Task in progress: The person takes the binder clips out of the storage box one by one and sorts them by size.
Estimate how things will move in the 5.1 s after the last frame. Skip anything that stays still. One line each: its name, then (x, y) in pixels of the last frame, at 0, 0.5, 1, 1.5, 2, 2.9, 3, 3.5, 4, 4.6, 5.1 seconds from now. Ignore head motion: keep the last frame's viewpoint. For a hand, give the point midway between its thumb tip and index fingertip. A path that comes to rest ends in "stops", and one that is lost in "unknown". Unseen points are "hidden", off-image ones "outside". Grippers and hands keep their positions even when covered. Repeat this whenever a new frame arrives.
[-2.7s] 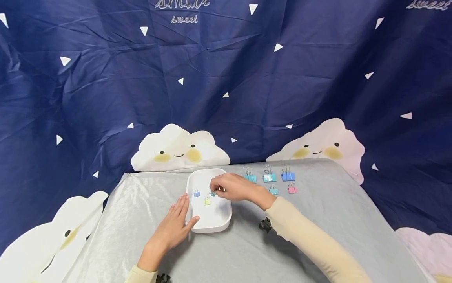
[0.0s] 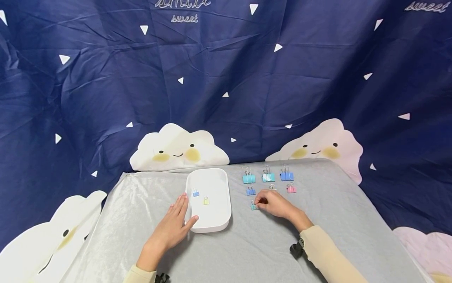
right hand: (261, 206) (261, 206) (261, 205) (260, 200) (246, 185) (213, 182) (211, 183) (206, 189) (212, 199) (212, 197) (208, 196)

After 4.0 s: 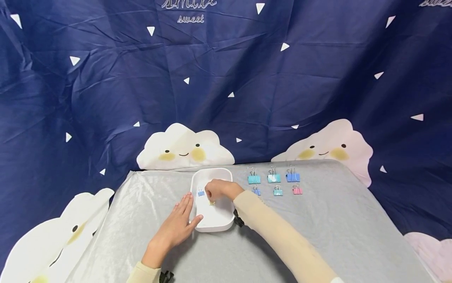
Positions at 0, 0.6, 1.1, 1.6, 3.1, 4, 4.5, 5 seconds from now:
small yellow binder clip: (211, 203) (210, 199) (208, 195) (210, 196) (238, 187) (269, 191) (278, 199) (281, 207)
right hand: (217, 199) (217, 196) (213, 196) (215, 195) (244, 184) (275, 189) (286, 198) (290, 205)

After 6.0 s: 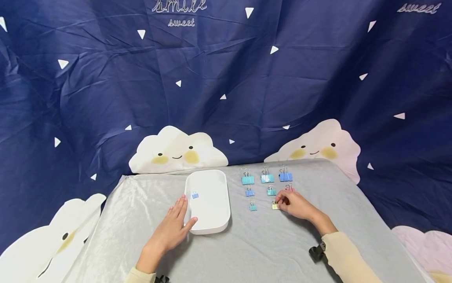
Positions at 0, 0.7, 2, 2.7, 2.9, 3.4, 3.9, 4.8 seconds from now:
small blue binder clip: (195, 195) (195, 195) (195, 195) (195, 195) (195, 195) (196, 198) (200, 204) (202, 203)
right hand: (284, 204) (284, 200) (219, 183) (200, 187) (200, 190) (201, 197) (206, 201) (208, 200)

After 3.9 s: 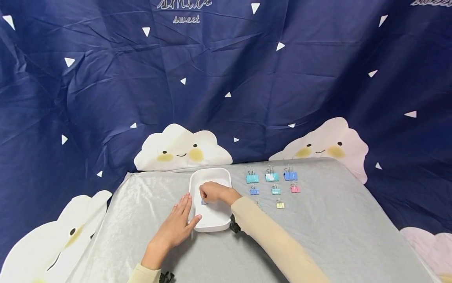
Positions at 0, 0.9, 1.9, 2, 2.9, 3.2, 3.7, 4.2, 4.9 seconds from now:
small blue binder clip: (204, 202) (206, 201) (219, 193) (222, 192) (251, 187) (262, 187) (279, 190) (293, 197) (300, 204)
right hand: (210, 199) (212, 199) (224, 192) (226, 191) (257, 186) (267, 185) (285, 188) (299, 196) (305, 203)

